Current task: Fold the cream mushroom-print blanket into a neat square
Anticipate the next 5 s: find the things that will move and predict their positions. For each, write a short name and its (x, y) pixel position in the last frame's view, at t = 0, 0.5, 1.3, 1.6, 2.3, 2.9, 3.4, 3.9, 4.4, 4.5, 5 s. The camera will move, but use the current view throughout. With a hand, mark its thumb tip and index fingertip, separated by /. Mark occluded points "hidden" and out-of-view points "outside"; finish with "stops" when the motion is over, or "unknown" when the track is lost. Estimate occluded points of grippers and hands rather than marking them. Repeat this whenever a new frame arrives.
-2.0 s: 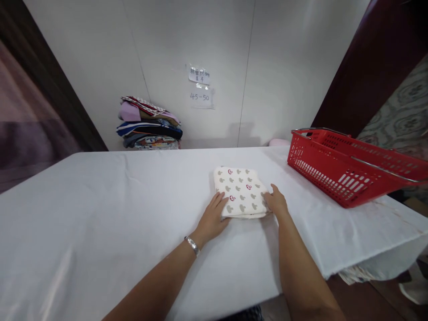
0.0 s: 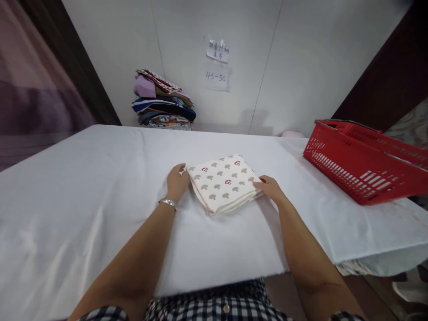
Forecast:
left hand: (186, 171)/(186, 164) (235, 207)/(234, 201) (231, 202)/(231, 203) (232, 202)/(233, 204) (230, 206)/(232, 204) (228, 208)/(231, 213) (234, 210)/(232, 214) (208, 192)/(197, 184) (203, 173)/(199, 162) (214, 169)/(208, 157) (219, 179)/(214, 168)
right hand: (255, 183)/(256, 183) (259, 179)/(258, 176) (262, 189)/(256, 179) (264, 186)/(257, 179) (265, 183)/(262, 179) (261, 183)/(262, 187) (246, 185)/(245, 177) (256, 181)/(255, 174) (247, 183)/(249, 174) (237, 171)/(240, 160) (232, 170)/(238, 162)

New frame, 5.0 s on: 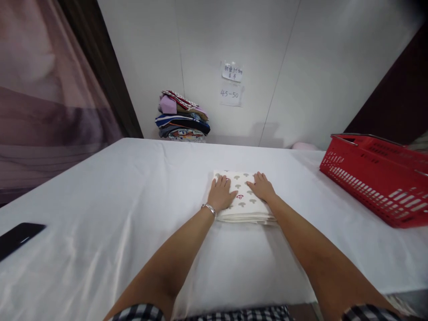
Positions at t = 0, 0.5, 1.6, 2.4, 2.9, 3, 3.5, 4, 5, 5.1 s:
left hand: (237, 191)/(231, 180) (235, 191)/(234, 189) (274, 220)/(273, 219) (270, 217)/(270, 215) (275, 215)/(272, 217) (276, 216)/(273, 217) (274, 217)/(274, 217) (274, 216)/(276, 216) (261, 218)/(269, 215) (257, 218)/(265, 214)
right hand: (248, 182)/(253, 175) (275, 196)/(269, 194) (281, 213)/(275, 209) (282, 220)/(279, 214) (282, 219)/(277, 210) (284, 218)/(277, 210) (284, 221)/(280, 218) (284, 222)/(281, 221) (277, 221)/(277, 210) (275, 220)/(276, 208)

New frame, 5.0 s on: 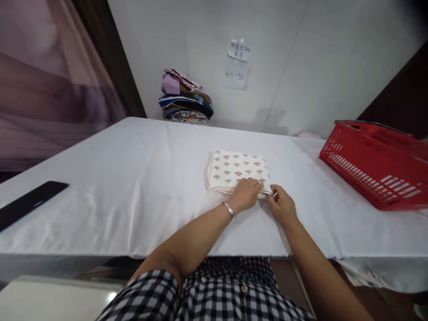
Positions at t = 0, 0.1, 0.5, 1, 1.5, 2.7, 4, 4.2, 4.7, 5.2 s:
left hand: (254, 192)/(261, 190) (250, 192)/(258, 189) (212, 180)/(219, 177) (221, 187)/(215, 182) (209, 184)/(213, 179) (224, 181)/(226, 182) (261, 191)/(260, 193) (262, 192)/(262, 193) stops
right hand: (268, 195)/(269, 187) (267, 195)/(269, 185) (274, 195)/(273, 190) (272, 195)/(271, 191) (267, 198)/(267, 194) (265, 184)/(260, 182) (274, 194)/(272, 195) (273, 194)/(272, 195) (270, 195)/(269, 194) (271, 194)/(268, 190)

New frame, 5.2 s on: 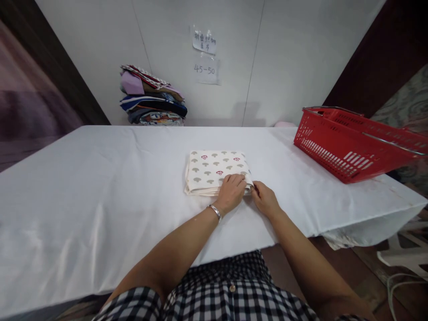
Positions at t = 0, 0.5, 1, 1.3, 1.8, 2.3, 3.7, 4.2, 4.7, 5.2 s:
left hand: (243, 186)/(245, 187) (245, 188)/(246, 190) (244, 189)/(244, 189) (244, 189)/(245, 188) (208, 187)/(215, 185) (200, 191)/(205, 180) (245, 186)/(247, 189) (247, 186)/(247, 186) (249, 186)/(249, 187) (248, 189)/(248, 191)
right hand: (252, 188)/(249, 185) (253, 188)/(250, 184) (253, 189)/(251, 189) (248, 192)/(249, 187) (251, 192)/(251, 191) (251, 193)/(249, 186) (253, 185)/(249, 186) (253, 187)/(252, 182) (253, 188)/(252, 182) (247, 159)/(246, 159)

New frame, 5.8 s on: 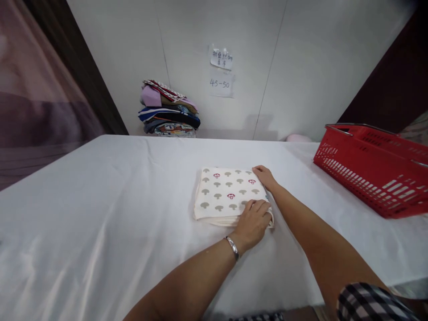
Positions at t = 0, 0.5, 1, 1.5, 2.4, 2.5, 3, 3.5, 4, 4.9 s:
left hand: (267, 218)/(268, 220) (267, 220)/(272, 222) (268, 223)/(270, 225) (269, 226)/(272, 226) (265, 221)/(274, 214) (258, 216)/(266, 209) (245, 215)/(246, 214) (246, 217)/(251, 217) (245, 218)/(249, 222) (241, 218)/(243, 217)
right hand: (253, 169)/(253, 172) (248, 169)/(251, 174) (252, 167)/(252, 174) (254, 174)/(256, 169) (266, 184)/(265, 180) (275, 197)/(271, 193) (270, 222)/(266, 216) (270, 222)/(266, 215) (268, 225)/(264, 215) (266, 223)/(260, 218)

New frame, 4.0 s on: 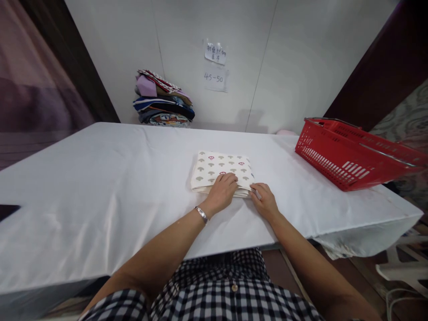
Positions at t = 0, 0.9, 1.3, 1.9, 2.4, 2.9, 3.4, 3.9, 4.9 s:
cream mushroom-print blanket: (223, 173) (223, 173) (223, 173) (222, 173) (224, 174) (224, 175) (224, 175) (231, 176) (229, 176)
left hand: (233, 187)/(237, 190) (230, 188)/(232, 188) (234, 189)/(239, 190) (241, 192)/(241, 194) (233, 191)/(237, 191) (194, 187)/(203, 183) (197, 180)/(195, 174) (208, 177)/(201, 176) unknown
right hand: (251, 192)/(249, 186) (250, 191)/(245, 188) (250, 190)/(246, 188) (248, 194)/(244, 189) (248, 193)/(245, 189) (249, 196)/(244, 193) (248, 198)/(243, 191) (261, 183)/(257, 181) (241, 162)/(246, 163)

